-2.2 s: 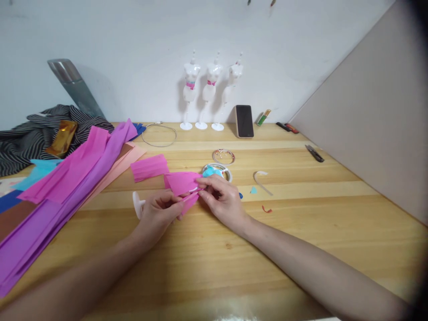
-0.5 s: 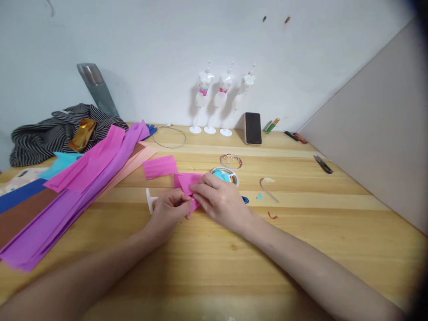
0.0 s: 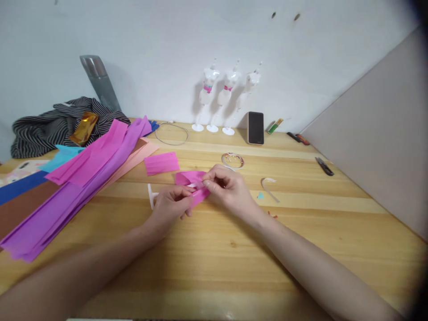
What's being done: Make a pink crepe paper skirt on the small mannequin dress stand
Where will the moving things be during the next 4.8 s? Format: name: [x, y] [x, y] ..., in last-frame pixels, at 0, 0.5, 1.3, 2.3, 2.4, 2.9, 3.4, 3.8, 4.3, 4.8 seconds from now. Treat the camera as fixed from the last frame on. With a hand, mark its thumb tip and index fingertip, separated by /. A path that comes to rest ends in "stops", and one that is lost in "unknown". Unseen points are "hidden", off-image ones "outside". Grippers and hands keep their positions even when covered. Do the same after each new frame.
left hand: [194, 200]/[194, 203] [193, 196]/[190, 200] [192, 194]/[190, 199] stops
right hand: [205, 180]/[206, 188] [212, 178]/[206, 179] [204, 185]/[199, 186] [203, 184]/[204, 192] [203, 184]/[203, 192] [208, 182]/[198, 185] [199, 187]/[191, 188] [199, 189]/[192, 194] [197, 189]/[193, 195] [194, 187]/[193, 194]

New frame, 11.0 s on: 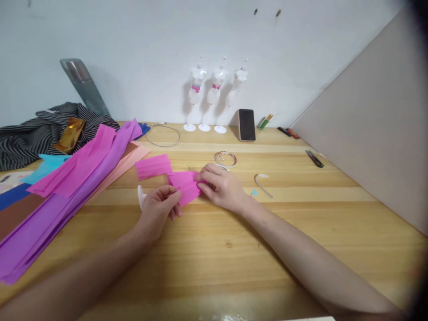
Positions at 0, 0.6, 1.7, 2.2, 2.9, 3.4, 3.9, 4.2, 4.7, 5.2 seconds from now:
left hand: [184, 192]/[179, 201] [184, 190]/[179, 199] [182, 191]/[178, 199] [182, 189]/[178, 198] [180, 201]/[180, 200] [184, 204]/[185, 208] [182, 200]/[181, 213] [183, 199]/[180, 214] [184, 200]/[186, 209] [183, 198]/[184, 207]
right hand: [200, 182]/[197, 184] [201, 180]/[201, 185] [210, 183]/[200, 187] [215, 179]/[205, 182] [194, 190]/[187, 189] [186, 196]/[184, 198] [187, 197]/[185, 201] [190, 195]/[188, 202] [191, 192]/[191, 200] [191, 190]/[193, 196]

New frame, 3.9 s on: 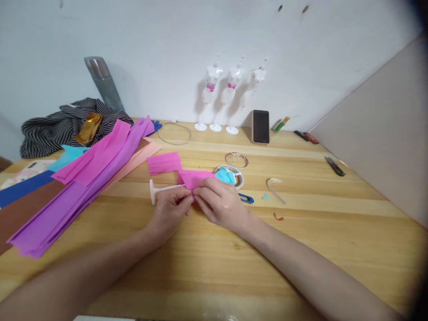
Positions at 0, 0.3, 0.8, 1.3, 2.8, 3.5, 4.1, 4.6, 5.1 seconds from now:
left hand: [192, 197]/[190, 209] [193, 196]/[190, 211] [195, 197]/[195, 206] [193, 195]/[194, 204] [192, 194]/[190, 199] stops
right hand: [197, 194]/[195, 198] [200, 192]/[198, 200] [202, 190]/[202, 197] [202, 187]/[204, 194] [210, 175]/[212, 181] [218, 170]/[223, 177] [211, 174]/[212, 180] [213, 175]/[214, 179] [200, 186]/[198, 186]

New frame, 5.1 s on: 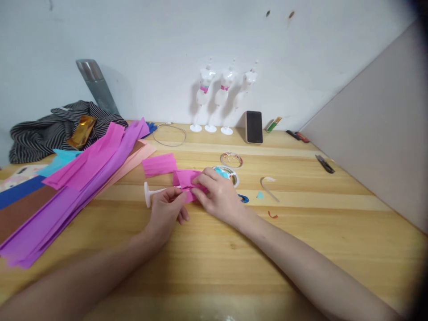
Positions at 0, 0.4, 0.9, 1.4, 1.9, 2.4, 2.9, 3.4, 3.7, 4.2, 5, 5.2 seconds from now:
small white mannequin stand with pink crepe paper skirt: [189, 185] [192, 184] [191, 184] [191, 184] [194, 185] [194, 185] [196, 184] [197, 183] [197, 182] [197, 182] [194, 182] [193, 183]
left hand: [190, 193]/[185, 199] [187, 192]/[184, 199] [188, 192]/[184, 199] [190, 194]/[186, 195] [192, 185]/[191, 192] [198, 185]/[190, 200] [197, 184]/[187, 198] [198, 184]/[189, 197] [202, 188]/[191, 199] [199, 188]/[198, 197] [199, 187]/[193, 190] [199, 188]/[192, 190]
right hand: [195, 187]/[193, 187] [203, 175]/[207, 181] [203, 175]/[207, 180] [203, 175]/[206, 181] [204, 175]/[206, 181] [204, 175]/[207, 181] [205, 175]/[207, 181] [204, 176]/[207, 181] [205, 176]/[208, 181] [205, 176]/[207, 181] [206, 182]/[202, 182] [205, 182]/[201, 182]

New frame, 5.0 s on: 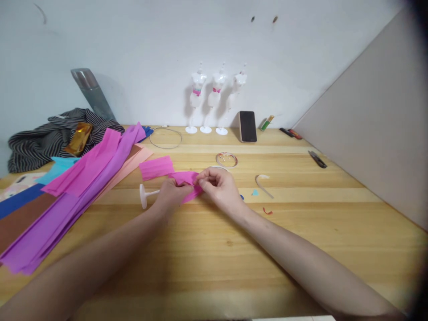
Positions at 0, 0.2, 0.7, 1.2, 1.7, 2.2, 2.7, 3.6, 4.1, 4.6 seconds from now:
small white mannequin stand with pink crepe paper skirt: [189, 184] [189, 184] [187, 184] [186, 186] [187, 184] [182, 184] [178, 185] stops
left hand: [194, 188]/[189, 191] [194, 188]/[187, 191] [195, 187]/[191, 190] [196, 180]/[191, 188] [191, 193]/[184, 196] [182, 188]/[177, 195] [180, 187]/[176, 195] [180, 186]/[174, 196] stops
right hand: [200, 182]/[197, 183] [200, 183]/[196, 183] [203, 187]/[191, 183] [202, 185]/[191, 183] [204, 180]/[199, 178] [196, 187]/[188, 184] [186, 181]/[184, 183] [185, 179]/[186, 184] stops

